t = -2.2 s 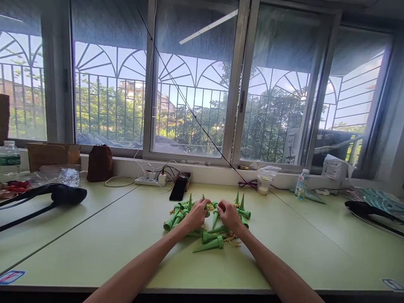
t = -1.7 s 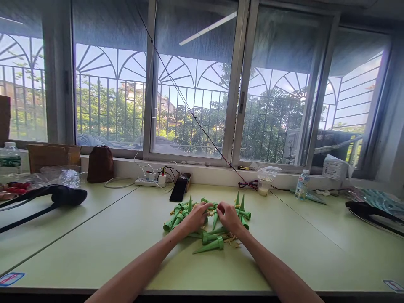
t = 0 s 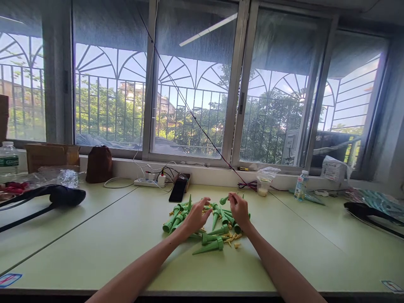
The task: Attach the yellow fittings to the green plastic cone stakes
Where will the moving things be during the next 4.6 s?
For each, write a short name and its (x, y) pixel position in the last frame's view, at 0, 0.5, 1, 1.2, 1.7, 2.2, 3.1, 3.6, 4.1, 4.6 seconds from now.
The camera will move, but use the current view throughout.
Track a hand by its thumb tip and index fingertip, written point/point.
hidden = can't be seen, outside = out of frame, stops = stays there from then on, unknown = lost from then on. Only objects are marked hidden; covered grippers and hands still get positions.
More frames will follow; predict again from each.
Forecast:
left hand: (212, 209)/(212, 201) (212, 209)/(212, 204) (213, 210)/(213, 206) (213, 210)/(213, 207) (212, 210)/(213, 207) (212, 211)/(213, 208) (213, 214)/(213, 216) (212, 216)/(213, 218) (212, 218)/(213, 220) (212, 221)/(214, 223)
right hand: (231, 195)/(227, 198) (232, 198)/(229, 199) (232, 198)/(229, 197) (230, 199)/(228, 197) (230, 200)/(229, 194) (227, 201)/(227, 193) (221, 213)/(220, 211) stops

